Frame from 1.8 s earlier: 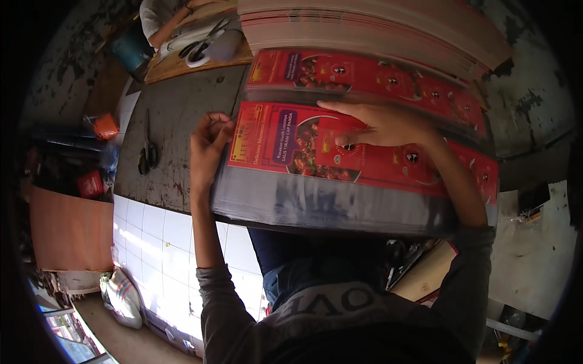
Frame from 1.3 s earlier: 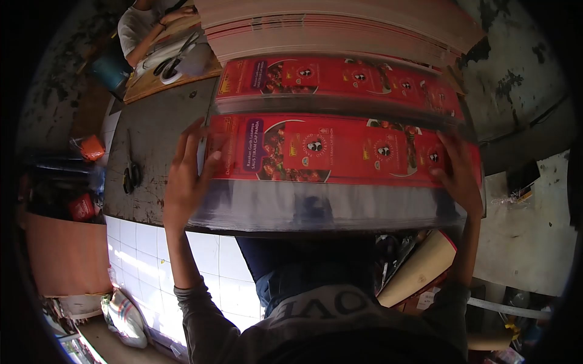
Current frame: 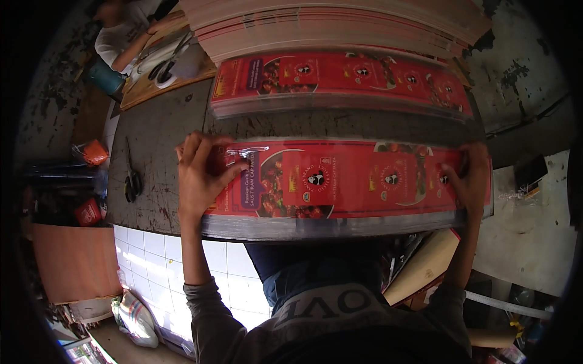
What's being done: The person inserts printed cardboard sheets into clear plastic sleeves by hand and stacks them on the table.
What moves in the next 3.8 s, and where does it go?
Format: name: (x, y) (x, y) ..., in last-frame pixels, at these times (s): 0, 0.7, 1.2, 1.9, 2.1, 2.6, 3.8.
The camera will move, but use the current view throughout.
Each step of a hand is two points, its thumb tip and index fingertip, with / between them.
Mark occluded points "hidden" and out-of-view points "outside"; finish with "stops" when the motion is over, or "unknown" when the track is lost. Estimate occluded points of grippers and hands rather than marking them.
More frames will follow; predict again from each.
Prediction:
left hand: (245, 169)/(227, 144) (233, 155)/(224, 146) (233, 150)/(223, 148) (226, 150)/(222, 145) (226, 149)/(222, 145) (226, 146)/(222, 142) (208, 205)/(194, 186)
right hand: (443, 168)/(462, 150) (451, 159)/(463, 156) (451, 157)/(462, 157) (466, 156)/(474, 154) (471, 157)/(478, 160) (471, 153)/(478, 158) (462, 178)/(464, 172)

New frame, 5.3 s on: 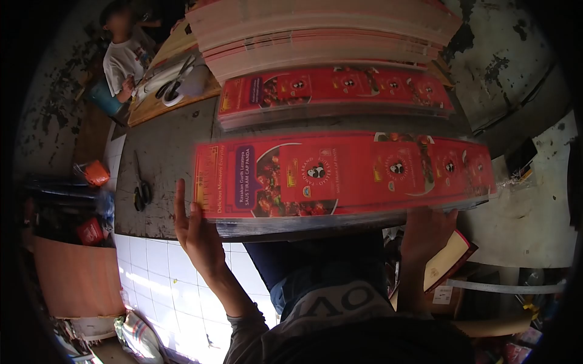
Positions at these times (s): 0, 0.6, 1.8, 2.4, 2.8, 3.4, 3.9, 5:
red printed cardboard sheet: (351, 172) (338, 105) (325, 93) hidden hidden hidden hidden hidden
clear plastic sleeve: (349, 172) (336, 105) (325, 90) hidden hidden hidden hidden hidden
left hand: (194, 204)/(183, 182) (183, 142)/(178, 127) (212, 92)/(213, 89) (209, 96)/(199, 79) (203, 82)/(213, 69) (201, 109)/(203, 81) (222, 106)/(215, 95) (224, 101)/(206, 81)
right hand: (458, 212)/(438, 182) (500, 123)/(492, 109) (440, 63)/(437, 69) (464, 71)/(457, 74) (457, 72)/(445, 65) (470, 84)/(455, 79) (476, 71)/(460, 72) (451, 66)/(448, 68)

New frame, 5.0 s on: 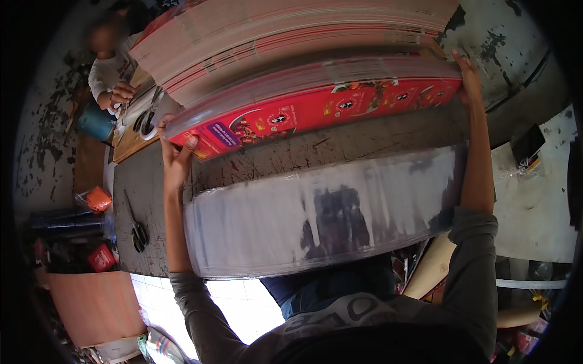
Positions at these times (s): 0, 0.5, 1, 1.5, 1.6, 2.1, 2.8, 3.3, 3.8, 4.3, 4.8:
left hand: (195, 136)/(173, 114) (197, 141)/(175, 109) (198, 138)/(173, 109) (167, 146)/(164, 145) (169, 145)/(167, 147) (171, 158)/(166, 146) (169, 153)/(161, 143) (167, 153)/(168, 149) (167, 149)/(167, 146) (168, 148)/(170, 142) (167, 146)/(168, 138)
right hand: (452, 53)/(448, 55) (451, 39)/(450, 40) (362, 96)/(363, 50) (362, 92)/(362, 51) (363, 92)/(364, 52) (361, 91)/(362, 54) stops

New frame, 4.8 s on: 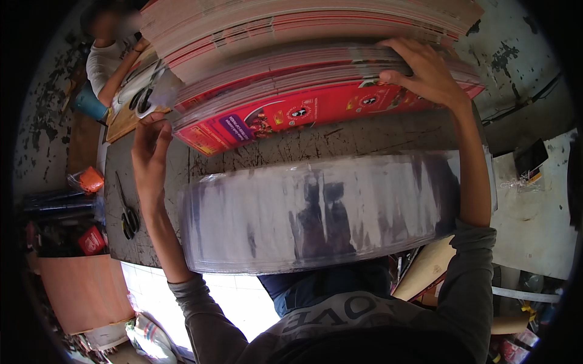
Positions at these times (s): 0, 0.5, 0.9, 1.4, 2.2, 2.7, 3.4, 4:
left hand: (165, 124)/(167, 116) (165, 126)/(168, 116) (165, 126)/(167, 119) (166, 124)/(167, 106) (162, 124)/(163, 109) (161, 122)/(164, 101) (162, 122)/(167, 106) (195, 130)/(188, 112)

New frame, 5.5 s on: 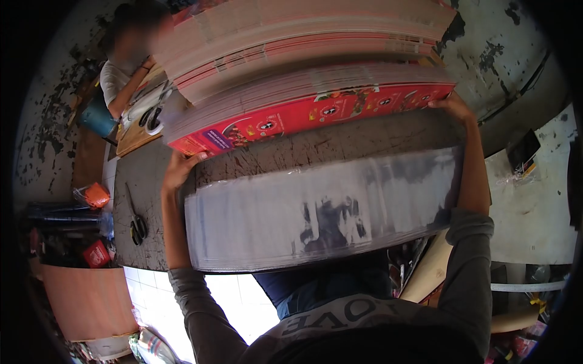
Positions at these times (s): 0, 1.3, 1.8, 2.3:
stack of sleeved red printed sheets: (305, 100) (304, 113) (310, 112) (323, 108)
black-handled scissors: (136, 221) (136, 221) (139, 210) (165, 232)
left hand: (206, 153)/(201, 139) (161, 143)/(168, 136) (153, 200)/(145, 191) (179, 220)/(157, 226)
right hand: (430, 105)/(427, 83) (414, 106)/(414, 97) (417, 108)/(412, 99) (409, 107)/(401, 104)

